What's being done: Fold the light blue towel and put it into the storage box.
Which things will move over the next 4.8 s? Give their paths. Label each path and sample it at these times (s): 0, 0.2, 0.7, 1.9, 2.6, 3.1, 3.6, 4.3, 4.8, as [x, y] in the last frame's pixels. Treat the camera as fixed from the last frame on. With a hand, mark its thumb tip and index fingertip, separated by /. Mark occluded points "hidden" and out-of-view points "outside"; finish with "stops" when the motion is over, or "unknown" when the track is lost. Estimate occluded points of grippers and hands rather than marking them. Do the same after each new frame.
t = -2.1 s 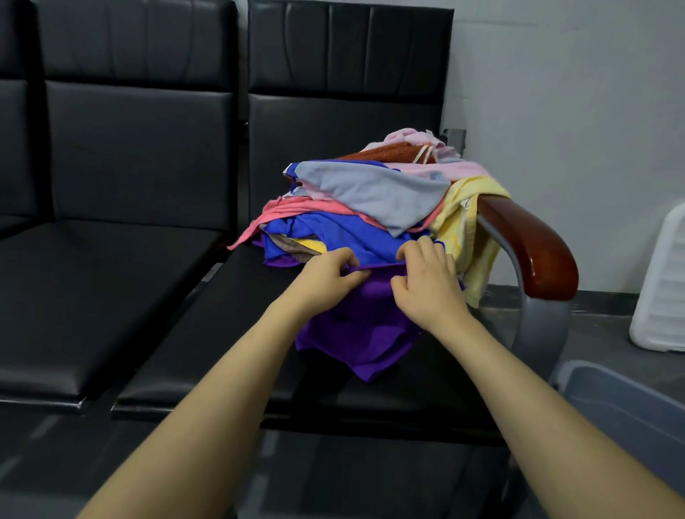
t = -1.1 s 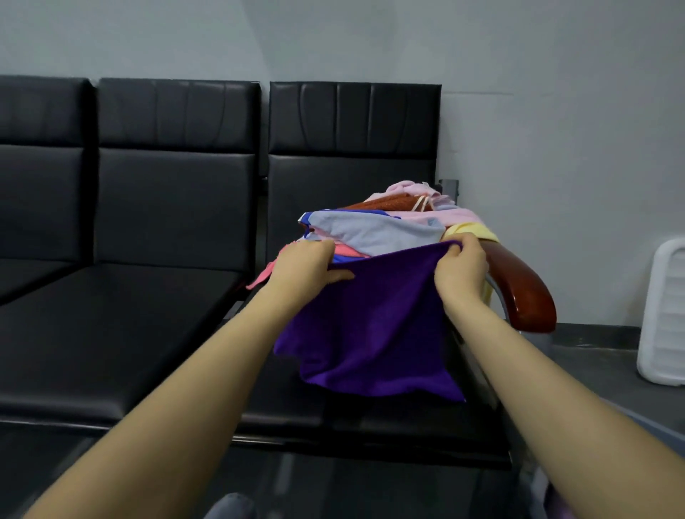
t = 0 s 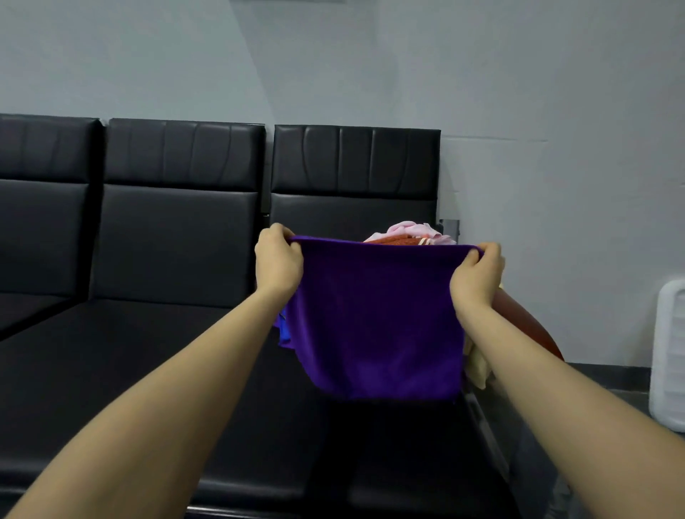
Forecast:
purple towel: [377, 319] [373, 306] [371, 390] [364, 414] [359, 432] [414, 444] [407, 433] [414, 405] [618, 454]
left hand: [287, 240]/[290, 235] [287, 249]/[292, 245] [283, 327]/[281, 351] [288, 396]/[259, 378] [304, 369]/[294, 366] [425, 384]/[424, 408] [382, 409]/[349, 394] [377, 369]/[356, 359] [554, 391]/[518, 370]
right hand: [480, 250]/[474, 247] [483, 261]/[475, 257] [474, 328]/[466, 340] [378, 390]/[380, 365] [347, 425]/[347, 403] [452, 394]/[446, 407] [423, 410]/[471, 407] [444, 380]/[460, 384] [673, 426]/outside

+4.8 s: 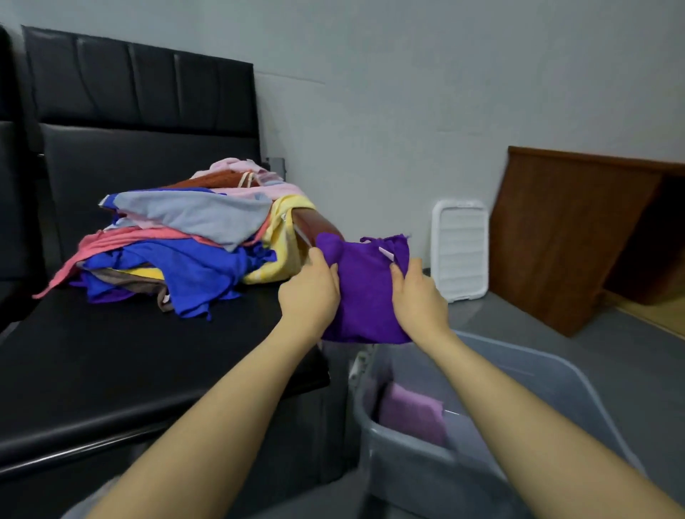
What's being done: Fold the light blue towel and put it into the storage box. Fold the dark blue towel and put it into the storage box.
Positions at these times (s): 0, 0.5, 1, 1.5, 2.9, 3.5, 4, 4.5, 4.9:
purple towel: [366, 291] [470, 353] [487, 416] [482, 436] hidden hidden hidden hidden hidden
light blue towel: [203, 215] [203, 215] [203, 215] [203, 215] [203, 215] [225, 227] [227, 246] [226, 302] [237, 329]
left hand: [329, 261]/[308, 255] [444, 326]/[427, 323] [459, 396]/[450, 395] [459, 429]/[453, 411] [232, 231]/[233, 240] [204, 212]/[203, 204] [197, 217]/[196, 214] [202, 291]/[197, 288] [199, 306]/[190, 299]
right hand: [389, 262]/[403, 272] [493, 331]/[504, 343] [506, 402]/[512, 411] [500, 438]/[501, 426] [286, 229]/[284, 229] [239, 211]/[241, 191] [229, 219]/[234, 224] [251, 288]/[246, 283] [245, 298]/[246, 300]

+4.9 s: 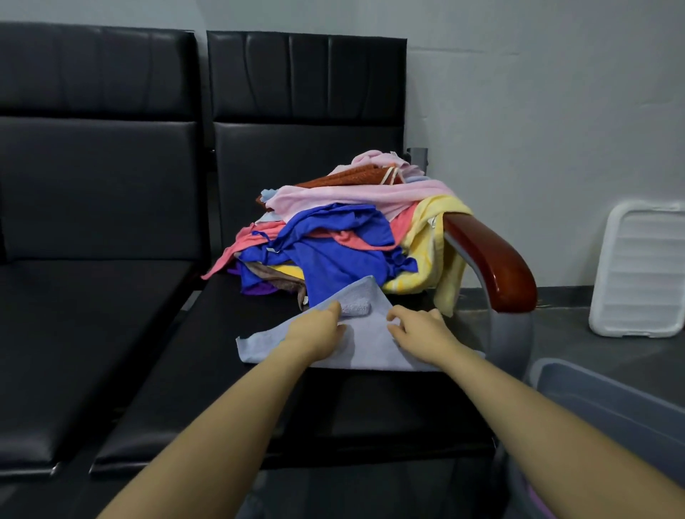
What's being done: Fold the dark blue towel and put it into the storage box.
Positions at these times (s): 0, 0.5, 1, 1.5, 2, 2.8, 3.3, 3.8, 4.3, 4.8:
light blue towel: [362, 334] [346, 334] [359, 317] [363, 277] [347, 273] [344, 321] [341, 346] [342, 334] [333, 344] [334, 347]
left hand: [342, 320]/[332, 308] [317, 313]/[316, 312] [322, 302]/[310, 293] [257, 210]/[262, 212] [239, 187]/[254, 189] [247, 280]/[245, 293] [259, 312]/[259, 322] [277, 301]/[259, 304] [271, 330]/[252, 332] [301, 300]/[294, 312]
right hand: [390, 318]/[388, 319] [344, 323]/[337, 292] [389, 267]/[384, 264] [453, 204]/[437, 187] [450, 173]/[444, 178] [430, 269]/[430, 268] [411, 309]/[405, 311] [401, 301]/[403, 293] [341, 344]/[339, 322] [336, 341]/[337, 331]

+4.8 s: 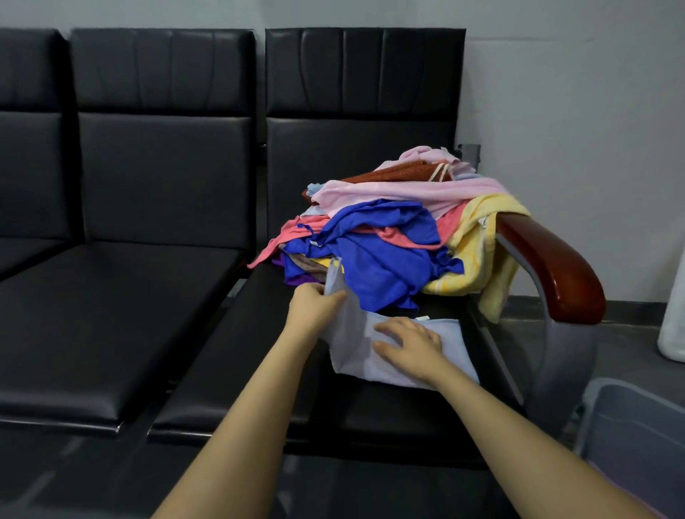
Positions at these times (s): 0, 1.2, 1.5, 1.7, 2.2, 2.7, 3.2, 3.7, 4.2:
light blue towel: [375, 342] [427, 346] [433, 344] [435, 346] [417, 350] [423, 316] [682, 308] outside outside
left hand: [343, 293]/[337, 305] [412, 355]/[399, 324] [404, 358]/[408, 343] [418, 348]/[404, 353] [391, 341]/[363, 332] [382, 306]/[373, 302] [617, 283]/[587, 270] outside [615, 492]/[610, 486]
right hand: [376, 338]/[376, 327] [463, 352]/[466, 351] [462, 350]/[472, 347] [462, 357]/[481, 345] [432, 342]/[477, 349] [442, 310]/[464, 319] outside outside outside

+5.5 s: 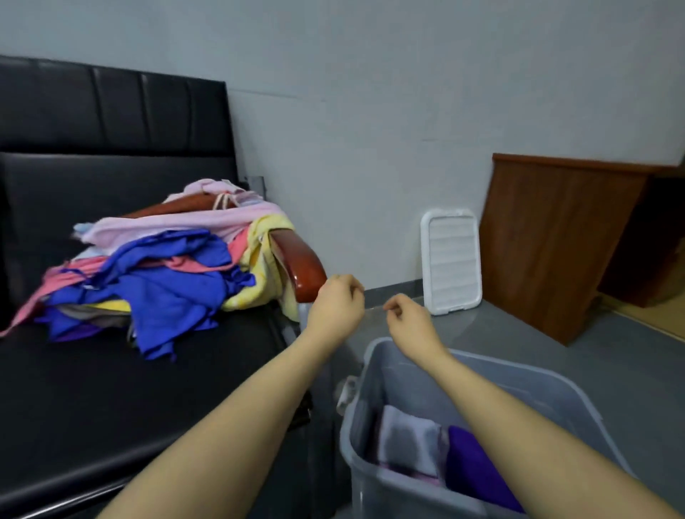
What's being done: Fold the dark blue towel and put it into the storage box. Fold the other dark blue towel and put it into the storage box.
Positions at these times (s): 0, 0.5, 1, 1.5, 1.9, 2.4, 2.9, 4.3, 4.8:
dark blue towel: [171, 305] [171, 305] [188, 303] [181, 313] [166, 312] [162, 317] [156, 287] [176, 280] [175, 281]
left hand: [350, 287]/[357, 290] [189, 284]/[197, 289] [174, 337]/[171, 329] [153, 343]/[156, 342] [111, 346]/[123, 334] [36, 316]/[53, 302] [24, 227]/[18, 221] outside outside
right hand: [391, 313]/[381, 312] [244, 289]/[239, 292] [202, 333]/[192, 315] [193, 341]/[195, 335] [162, 326]/[170, 325] [187, 296]/[184, 288] [208, 217]/[184, 215] [243, 174]/[229, 176] [253, 214]/[246, 213]

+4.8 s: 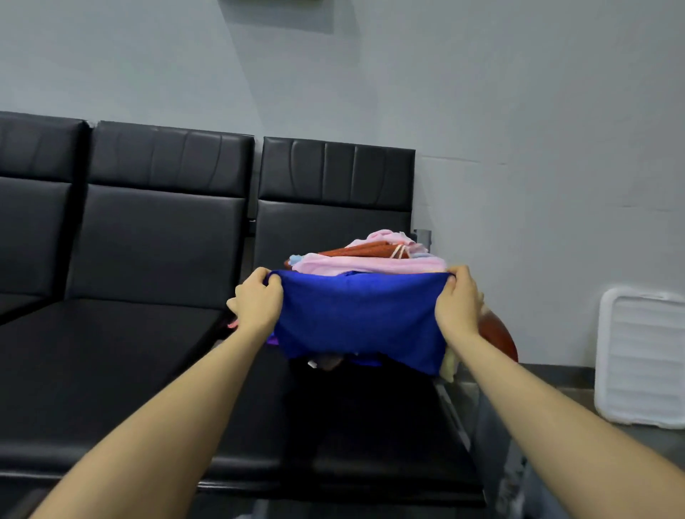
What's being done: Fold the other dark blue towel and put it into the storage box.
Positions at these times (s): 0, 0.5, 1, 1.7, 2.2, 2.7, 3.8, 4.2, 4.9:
dark blue towel: [362, 318] [360, 395] [355, 388] [354, 397] [348, 411] [381, 411] [383, 412] [387, 413] [379, 397]
left hand: [266, 275]/[276, 283] [284, 354]/[283, 364] [294, 338]/[294, 344] [276, 372]/[270, 364] [330, 353]/[326, 361] [353, 377]/[339, 371] [349, 391]/[325, 377] [353, 389]/[333, 380] [337, 376]/[328, 359]
right hand: [456, 276]/[446, 273] [429, 353]/[429, 352] [431, 367]/[428, 356] [352, 401]/[348, 381] [360, 384]/[355, 384] [400, 380]/[426, 384] [406, 392]/[419, 395] [420, 404]/[427, 397] [405, 382]/[416, 385]

